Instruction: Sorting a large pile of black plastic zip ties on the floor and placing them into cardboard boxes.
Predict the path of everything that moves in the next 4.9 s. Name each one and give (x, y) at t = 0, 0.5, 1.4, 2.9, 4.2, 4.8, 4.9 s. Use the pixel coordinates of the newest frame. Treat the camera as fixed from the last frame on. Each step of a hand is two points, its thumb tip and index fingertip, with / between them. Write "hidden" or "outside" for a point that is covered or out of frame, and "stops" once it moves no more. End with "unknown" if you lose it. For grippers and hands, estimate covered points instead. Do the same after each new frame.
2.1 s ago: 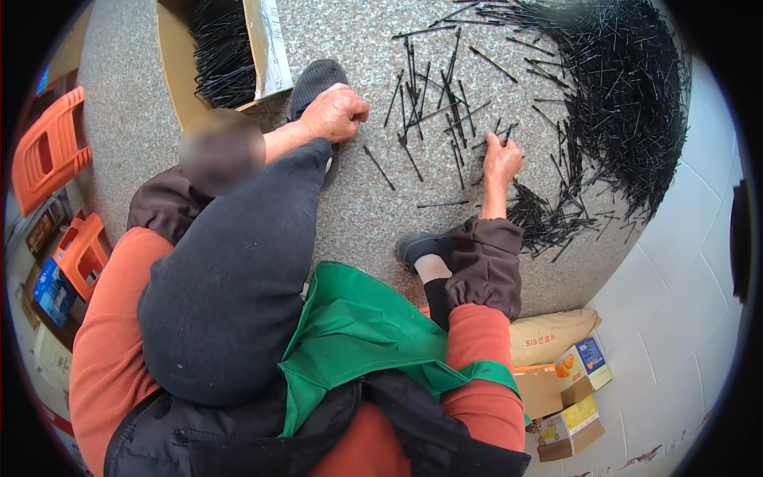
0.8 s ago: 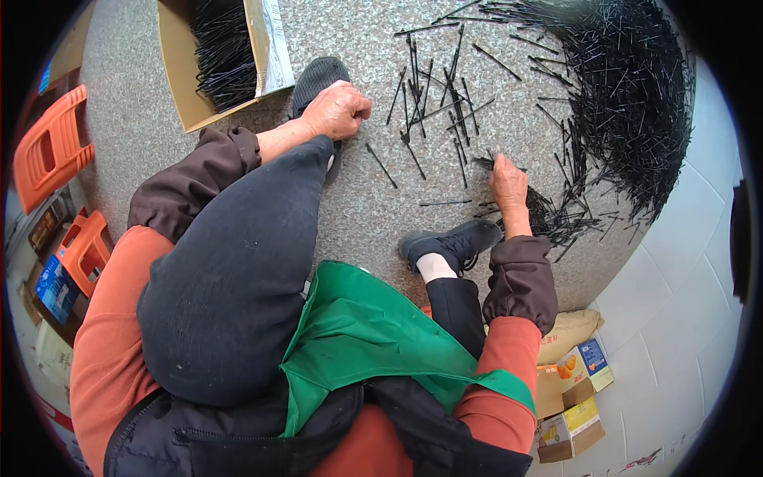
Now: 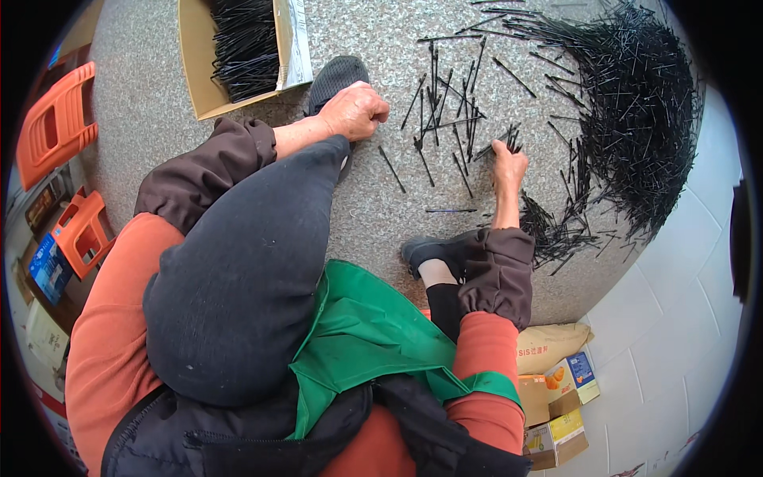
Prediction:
bundle of black plastic zip ties: (511, 143) (495, 163) (521, 184) (482, 182) (471, 159) (476, 152) (472, 144)
right hand: (496, 143)/(499, 151) (494, 169)/(499, 158) (514, 168)/(509, 178) (486, 182)/(488, 170) (480, 153)/(458, 128) (479, 155)/(482, 149) (473, 149)/(476, 140)

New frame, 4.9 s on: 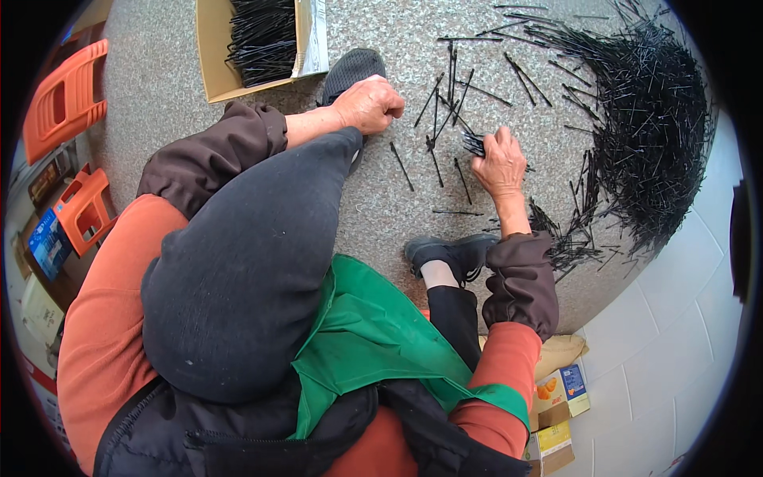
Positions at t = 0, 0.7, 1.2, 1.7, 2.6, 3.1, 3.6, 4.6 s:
bundle of black plastic zip ties: (484, 148) (490, 143) (518, 149) (522, 140) (500, 161) (461, 178) (428, 165) (482, 173)
right hand: (484, 152)/(488, 143) (491, 148)/(499, 138) (504, 150)/(509, 151) (500, 142)/(504, 147) (502, 166)/(507, 158) (460, 184)/(471, 180) (424, 173)/(436, 167) (472, 170)/(466, 174)

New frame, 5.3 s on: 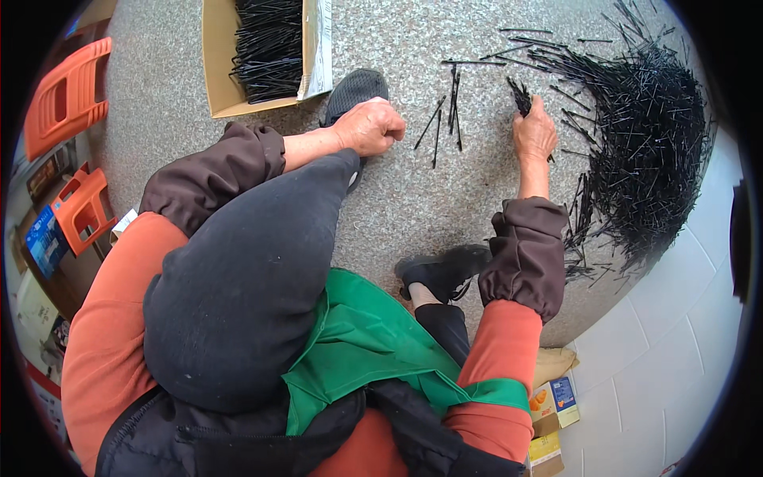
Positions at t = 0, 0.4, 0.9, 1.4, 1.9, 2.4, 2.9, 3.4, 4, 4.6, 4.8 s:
bundle of black plastic zip ties: (525, 105) (486, 82) (491, 105) (494, 137) (480, 123) (470, 125) (442, 156) (428, 120) (541, 59) (503, 139) (529, 158)
right hand: (514, 110)/(528, 106) (483, 89)/(488, 76) (481, 108)/(488, 110) (486, 137)/(491, 127) (474, 125)/(483, 127) (459, 130)/(466, 131) (443, 157)/(442, 140) (421, 129)/(436, 128) (546, 68)/(539, 59) (499, 150)/(503, 144) (511, 152)/(514, 154)

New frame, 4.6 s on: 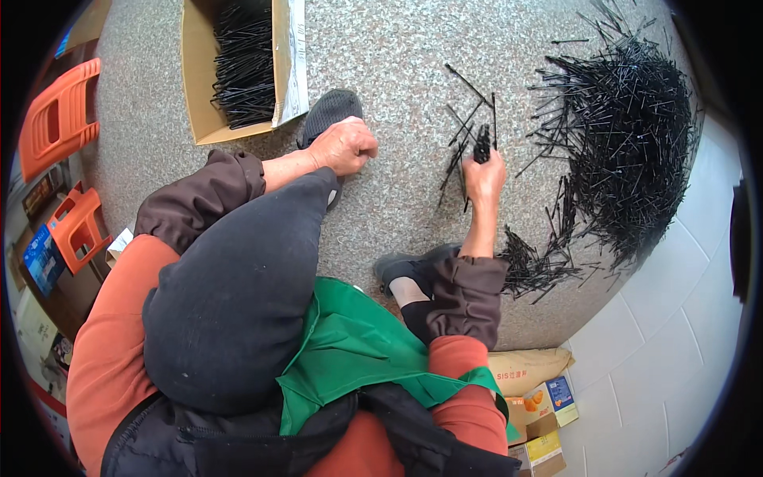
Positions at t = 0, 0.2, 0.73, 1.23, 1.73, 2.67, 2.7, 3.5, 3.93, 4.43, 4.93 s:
bundle of black plastic zip ties: (482, 148) (508, 165) (514, 152) (481, 146) (486, 167) (453, 168) (453, 169) (457, 164) (460, 155) (459, 127) (484, 117)
right hand: (478, 158)/(482, 153) (490, 160)/(493, 162) (499, 148)/(499, 151) (471, 152)/(480, 152) (491, 176)/(491, 150) (456, 179)/(456, 160) (456, 177)/(457, 161) (456, 170)/(464, 166) (453, 162)/(461, 162) (459, 137)/(463, 121) (477, 124)/(489, 122)

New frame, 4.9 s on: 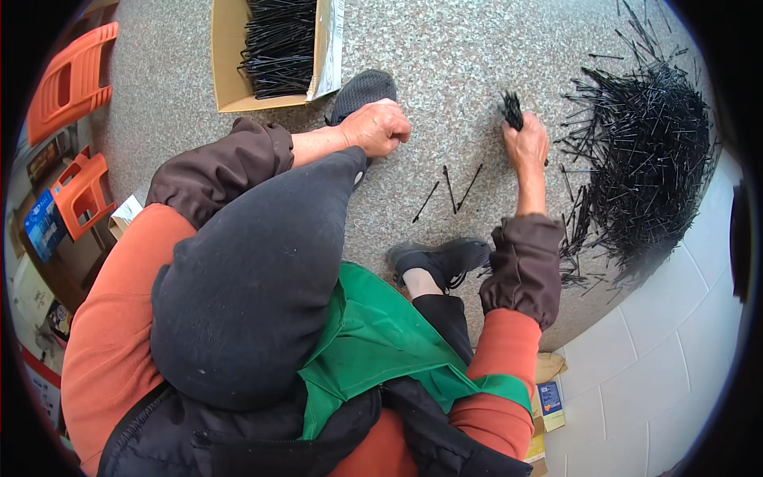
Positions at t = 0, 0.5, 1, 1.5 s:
bundle of black plastic zip ties: (515, 117) (471, 204) (444, 198) (518, 185)
right hand: (508, 123)/(519, 123) (474, 213)/(477, 204) (443, 206)/(449, 198) (507, 188)/(517, 190)

